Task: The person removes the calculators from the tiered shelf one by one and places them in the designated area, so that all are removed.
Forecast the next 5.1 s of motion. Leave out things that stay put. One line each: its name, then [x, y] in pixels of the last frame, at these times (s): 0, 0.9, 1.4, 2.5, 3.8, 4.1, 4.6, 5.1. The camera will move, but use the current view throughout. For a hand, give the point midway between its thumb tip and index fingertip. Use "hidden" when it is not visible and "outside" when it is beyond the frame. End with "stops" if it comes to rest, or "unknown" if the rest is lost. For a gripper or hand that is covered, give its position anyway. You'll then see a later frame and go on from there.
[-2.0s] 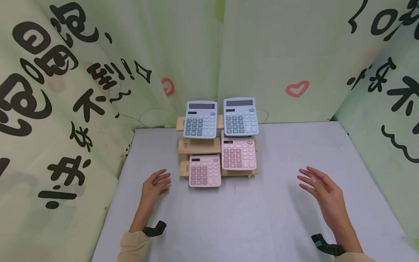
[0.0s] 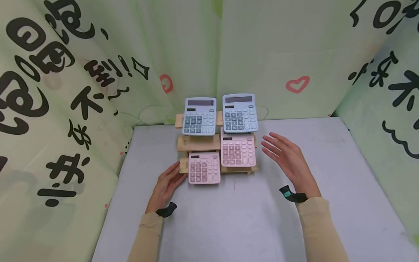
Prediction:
light blue calculator: [240, 113] [240, 113] [240, 113] [242, 114] [246, 119] [248, 118] [256, 115] [272, 115]
right hand: [275, 135] [266, 123] [262, 122] [263, 122] [268, 125] [269, 124] [277, 121] [293, 121]

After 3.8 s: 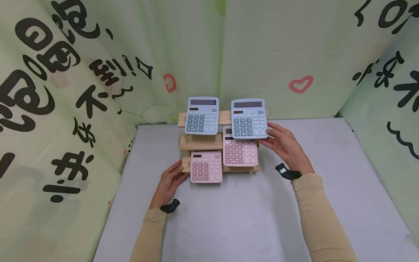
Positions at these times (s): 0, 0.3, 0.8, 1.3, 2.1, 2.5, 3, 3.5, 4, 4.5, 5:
light blue calculator: [249, 119] [250, 118] [259, 115] [275, 115] [284, 126] [283, 131] [280, 137] [278, 138] [279, 139] stops
right hand: [270, 125] [271, 124] [280, 121] [295, 122] [304, 131] [303, 137] [300, 141] [298, 142] [298, 143] stops

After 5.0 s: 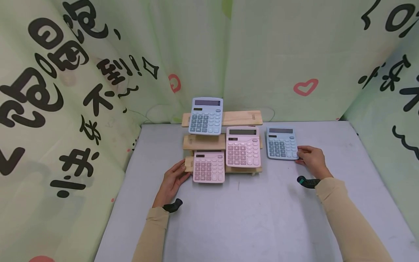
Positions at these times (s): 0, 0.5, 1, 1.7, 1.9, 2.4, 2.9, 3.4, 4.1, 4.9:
right hand: [301, 148] [301, 148] [301, 140] [291, 128] [288, 124] [279, 114] [265, 109] [251, 105] [232, 105] [224, 106]

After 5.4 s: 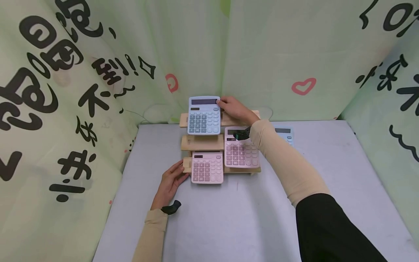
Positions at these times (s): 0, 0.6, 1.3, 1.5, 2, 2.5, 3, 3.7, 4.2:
light blue calculator: [204, 116] [205, 116] [209, 108] [212, 104] [221, 102] [237, 101] [254, 106] [280, 113] [295, 123]
right hand: [223, 106] [220, 103] [226, 94] [229, 92] [240, 89] [256, 88] [274, 96] [300, 101] [314, 111]

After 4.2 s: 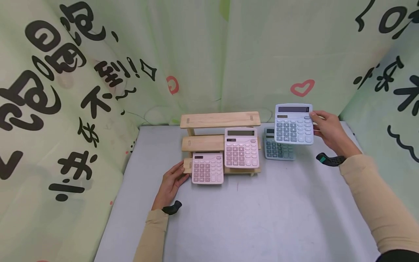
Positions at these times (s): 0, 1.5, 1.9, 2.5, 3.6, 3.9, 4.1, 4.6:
light blue calculator: [294, 124] [313, 144] stops
right hand: [313, 112] [332, 132] [331, 131] [331, 131] [331, 133] stops

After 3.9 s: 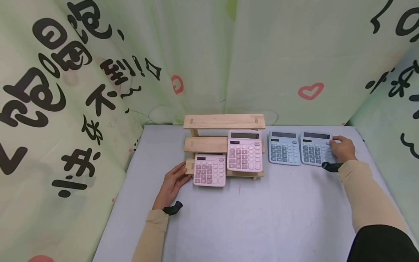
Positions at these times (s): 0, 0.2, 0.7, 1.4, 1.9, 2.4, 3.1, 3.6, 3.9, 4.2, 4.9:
right hand: [337, 139] [337, 139] [337, 139] [339, 133] [327, 135] [314, 145] [299, 157] [283, 161] [274, 161] [269, 159] [264, 157]

